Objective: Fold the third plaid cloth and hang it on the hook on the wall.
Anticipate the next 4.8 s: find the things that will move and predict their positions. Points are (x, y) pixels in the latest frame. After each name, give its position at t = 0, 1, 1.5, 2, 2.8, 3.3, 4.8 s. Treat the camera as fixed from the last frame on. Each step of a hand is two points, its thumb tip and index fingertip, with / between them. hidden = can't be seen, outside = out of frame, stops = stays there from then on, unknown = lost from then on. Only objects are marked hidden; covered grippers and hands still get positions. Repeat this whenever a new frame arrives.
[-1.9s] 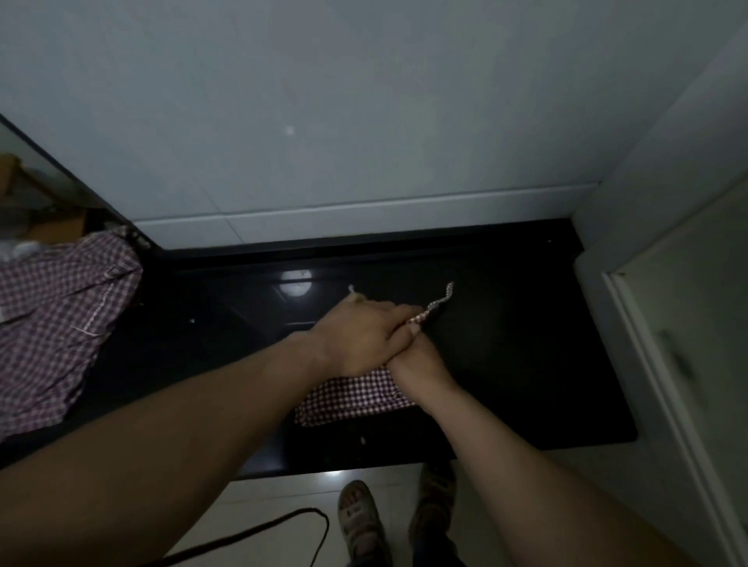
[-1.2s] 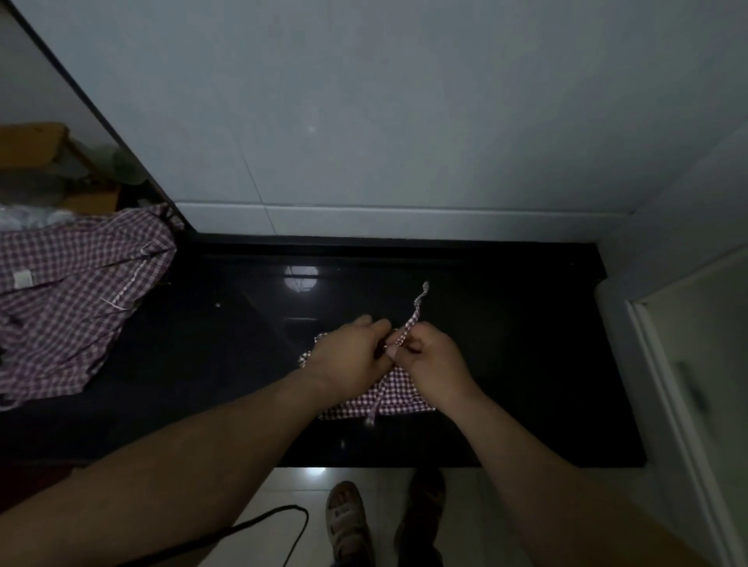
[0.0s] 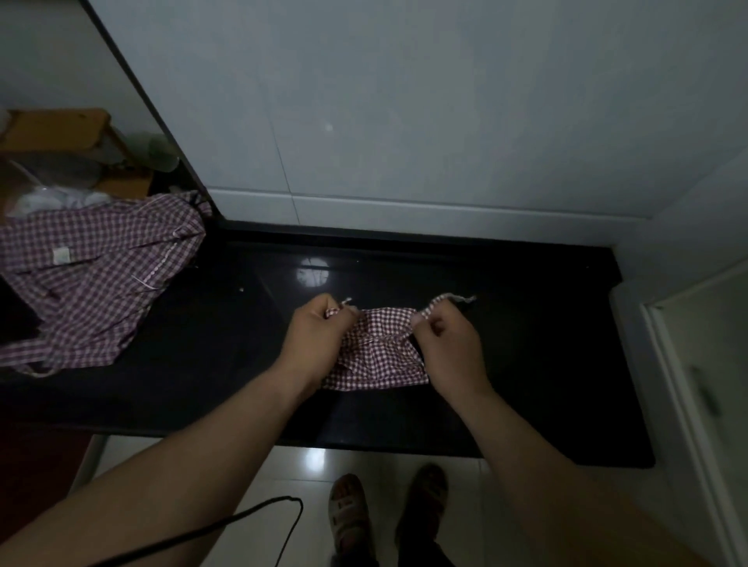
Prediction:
small dark purple gingham cloth: (379, 348) (379, 358) (368, 366) (373, 348) (376, 362) (371, 362) (386, 365)
left hand: (354, 308)/(339, 325) (385, 319)/(370, 336) (368, 361)/(353, 353) (357, 346)/(351, 328) (362, 348)/(347, 342) (400, 309)/(390, 310) (389, 340)/(380, 342)
right hand: (418, 319)/(426, 335) (339, 282)/(345, 294) (373, 357)/(368, 358) (389, 345)/(387, 342) (377, 345)/(375, 358) (372, 341)/(368, 351) (391, 331)/(394, 333)

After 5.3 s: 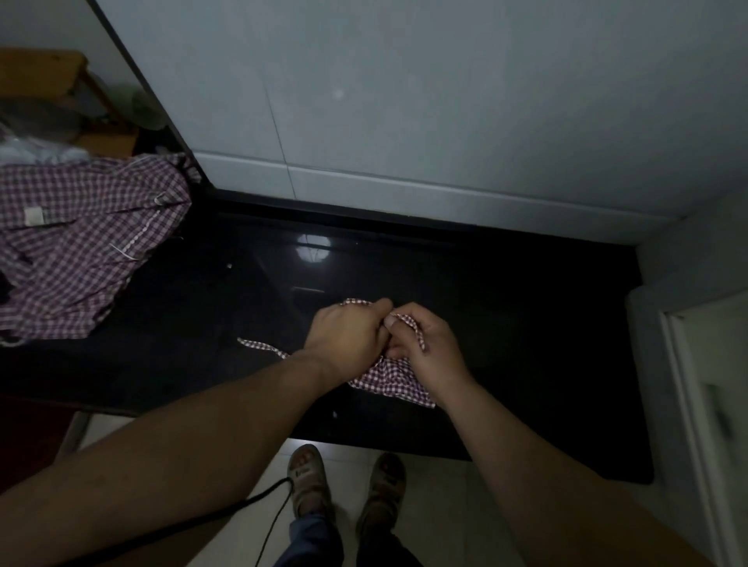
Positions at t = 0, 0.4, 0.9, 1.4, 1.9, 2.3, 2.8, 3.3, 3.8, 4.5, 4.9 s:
small dark purple gingham cloth: (386, 369) (379, 365) (372, 354) (377, 349) (378, 350) (375, 350) (359, 343) (367, 385) (383, 292) (692, 120) outside
left hand: (393, 320)/(384, 319) (385, 336)/(377, 328) (388, 328)/(358, 327) (349, 312)/(336, 309) (327, 305)/(321, 301) (329, 311)/(318, 318) (356, 337)/(325, 303) (353, 341)/(341, 344) (369, 250)/(383, 220) outside outside
right hand: (390, 319)/(383, 325) (395, 321)/(386, 326) (385, 338)/(385, 349) (398, 350)/(402, 364) (406, 358)/(403, 375) (403, 363)/(408, 378) (372, 346)/(379, 306) (374, 348)/(376, 350) (378, 275)/(372, 237) outside outside

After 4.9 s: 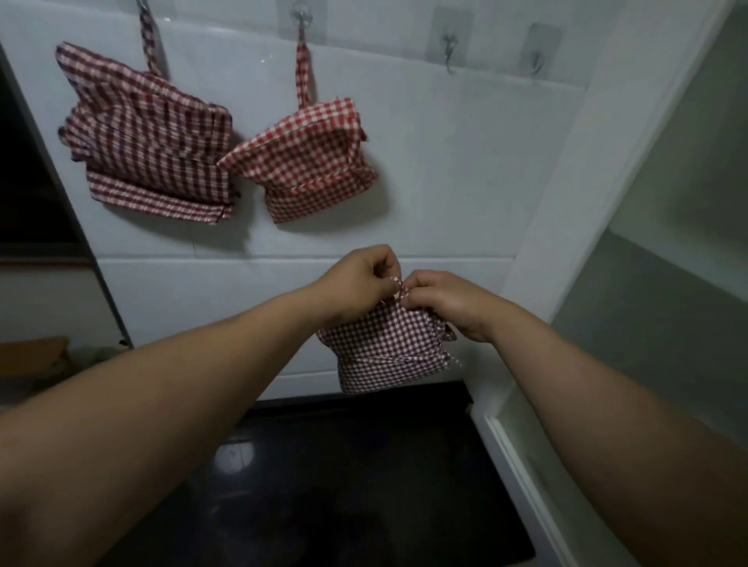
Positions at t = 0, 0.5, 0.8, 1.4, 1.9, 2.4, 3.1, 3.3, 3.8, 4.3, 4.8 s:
small dark purple gingham cloth: (389, 343) (435, 273) (433, 238) (443, 178) (440, 149) (462, 173) (431, 170) (434, 170) (443, 170) stops
left hand: (394, 284)/(394, 283) (426, 198)/(423, 203) (426, 148)/(418, 147) (436, 71)/(429, 74) (439, 51)/(431, 53) (480, 168)/(437, 135) (423, 146)/(414, 121) (426, 145)/(431, 120) (440, 145)/(432, 114) (422, 165)/(413, 116) (399, 218)/(401, 168)
right hand: (401, 302)/(400, 303) (438, 198)/(439, 206) (440, 162)/(440, 171) (463, 82)/(465, 94) (459, 59)/(462, 70) (466, 114)/(456, 139) (448, 138)/(458, 155) (453, 141)/(464, 114) (462, 124)/(471, 105) (453, 171)/(492, 123) (457, 215)/(494, 167)

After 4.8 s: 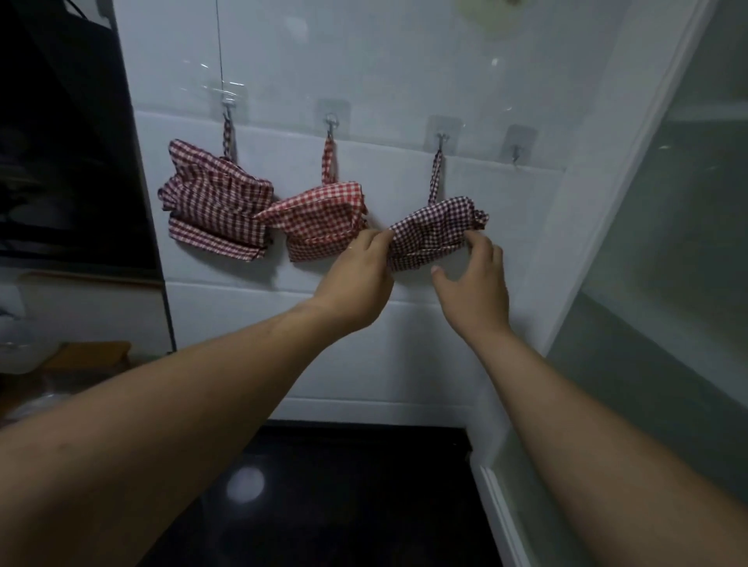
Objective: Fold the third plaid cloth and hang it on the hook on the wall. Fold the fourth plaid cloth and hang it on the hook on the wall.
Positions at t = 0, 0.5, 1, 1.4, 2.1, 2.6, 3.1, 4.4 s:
mauve plaid apron with pocket: hidden (61, 447) (61, 447) (61, 447) (42, 460) (32, 442) (59, 448) (44, 463)
left hand: (385, 267)/(391, 230) (349, 335)/(351, 296) (239, 471)/(232, 472) (100, 488)/(98, 482) (46, 455)/(49, 454) (67, 411)/(75, 406) (115, 467)/(105, 486) (58, 365)/(54, 371)
right hand: (434, 268)/(467, 232) (382, 343)/(391, 321) (253, 479)/(270, 489) (174, 484)/(181, 485) (90, 422)/(94, 422) (78, 473)/(78, 469) (152, 473)/(158, 479) (103, 360)/(98, 369)

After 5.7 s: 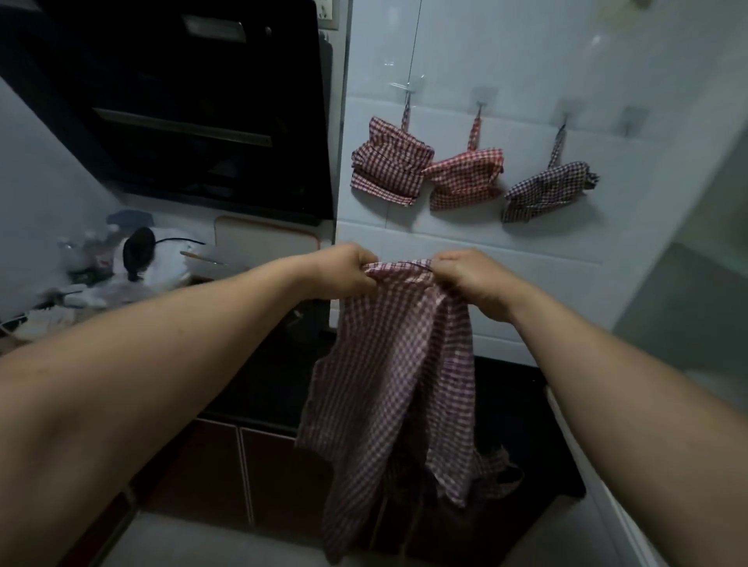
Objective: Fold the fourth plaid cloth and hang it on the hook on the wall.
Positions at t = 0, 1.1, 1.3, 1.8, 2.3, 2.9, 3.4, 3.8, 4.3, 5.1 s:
mauve plaid apron with pocket: (397, 386) (433, 396) (438, 405) (408, 425) (375, 446) (394, 456) (410, 450) (396, 478) (382, 502) (417, 425)
left hand: (375, 288)/(370, 287) (388, 362)/(388, 366) (374, 350)/(367, 358) (397, 307)/(382, 324) (445, 350)/(458, 345) (415, 350)/(419, 349) (428, 356)/(436, 313) (429, 362)/(418, 378) (416, 396)/(409, 411) (424, 322)/(423, 333)
right hand: (430, 279)/(433, 283) (547, 248)/(552, 249) (590, 272)/(599, 280) (493, 317)/(502, 333) (442, 333)/(442, 337) (419, 360)/(414, 352) (441, 336)/(438, 324) (439, 377)/(435, 371) (428, 397)/(428, 393) (478, 364)/(463, 348)

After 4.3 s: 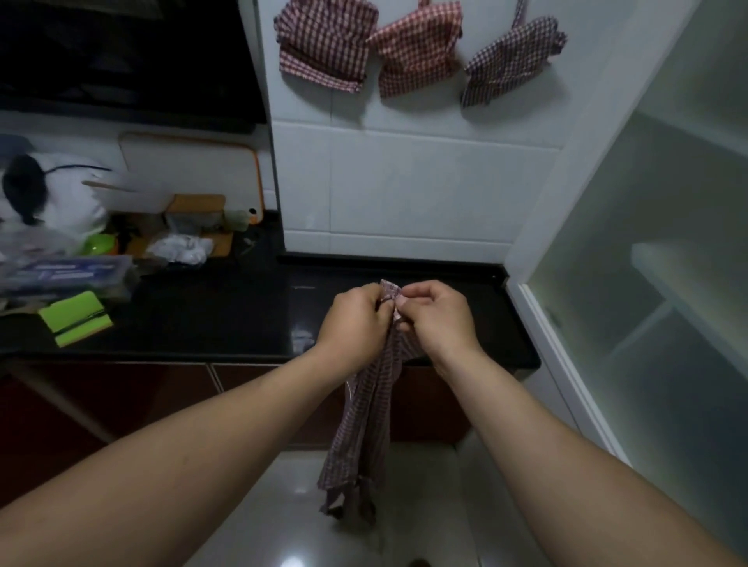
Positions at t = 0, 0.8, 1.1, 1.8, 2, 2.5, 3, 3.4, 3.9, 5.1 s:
mauve plaid apron with pocket: (366, 403) (392, 328) (381, 297) (361, 302) (372, 302) (405, 289) (408, 287) (412, 289) (406, 305) (419, 293)
left hand: (388, 300)/(382, 317) (389, 221)/(389, 233) (363, 162)/(370, 175) (291, 186)/(298, 198) (288, 182)/(297, 195) (300, 172)/(310, 182) (315, 173)/(324, 183) (336, 171)/(338, 189) (414, 183)/(411, 200) (387, 221)/(383, 167)
right hand: (400, 301)/(400, 296) (448, 261)/(432, 245) (423, 292)/(416, 277) (464, 252)/(478, 244) (472, 225)/(478, 224) (511, 163)/(508, 177) (513, 177)/(510, 191) (508, 180)/(506, 201) (427, 179)/(430, 206) (449, 192)/(445, 194)

